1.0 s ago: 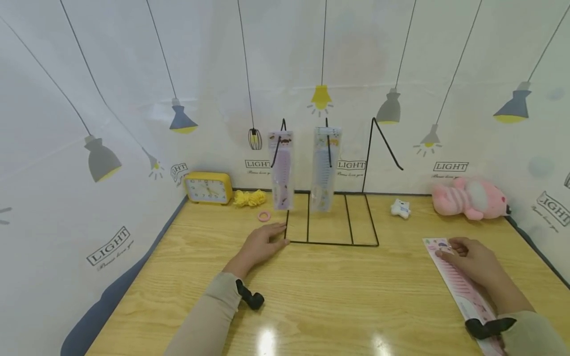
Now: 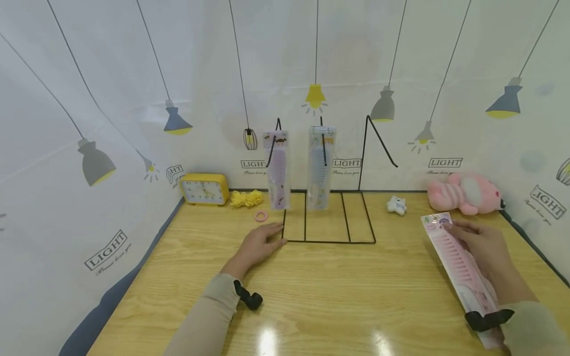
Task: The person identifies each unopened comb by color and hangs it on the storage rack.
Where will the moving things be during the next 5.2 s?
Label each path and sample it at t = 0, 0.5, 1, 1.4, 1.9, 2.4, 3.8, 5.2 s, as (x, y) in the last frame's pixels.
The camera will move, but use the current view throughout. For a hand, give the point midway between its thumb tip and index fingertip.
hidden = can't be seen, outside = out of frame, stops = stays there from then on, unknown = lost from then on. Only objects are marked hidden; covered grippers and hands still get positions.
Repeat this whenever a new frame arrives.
pink comb in clear packaging: (460, 271) (444, 243) (426, 222) (409, 214) (398, 213) (393, 210) (370, 170) (366, 164)
right hand: (437, 222) (437, 195) (424, 180) (413, 175) (403, 177) (398, 173) (378, 142) (375, 139)

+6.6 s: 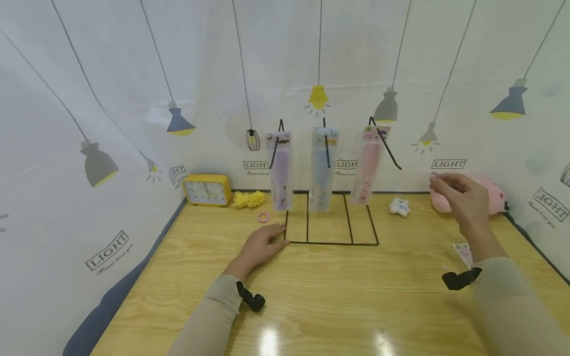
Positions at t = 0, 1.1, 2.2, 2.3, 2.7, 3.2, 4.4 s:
pink comb in clear packaging: (467, 256) (467, 256) (498, 286) (500, 286) (499, 284) (508, 278) hidden
right hand: (426, 180) (477, 233) (473, 255) (473, 255) (475, 250) (481, 236) (495, 209)

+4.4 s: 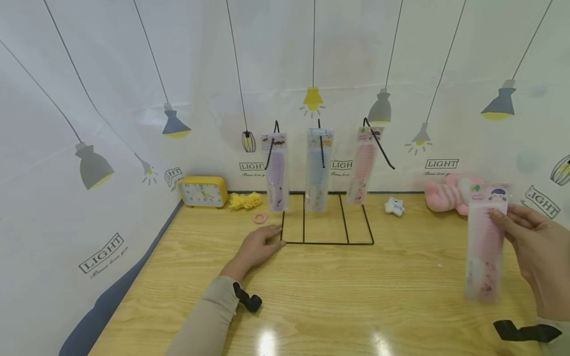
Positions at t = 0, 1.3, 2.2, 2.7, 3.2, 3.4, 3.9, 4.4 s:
pink comb in clear packaging: (485, 242) (394, 214) (388, 208) (379, 199) (371, 188) (368, 182) (364, 170) hidden
right hand: (486, 207) (395, 189) (389, 183) (382, 176) (376, 165) (373, 160) (370, 151) unknown

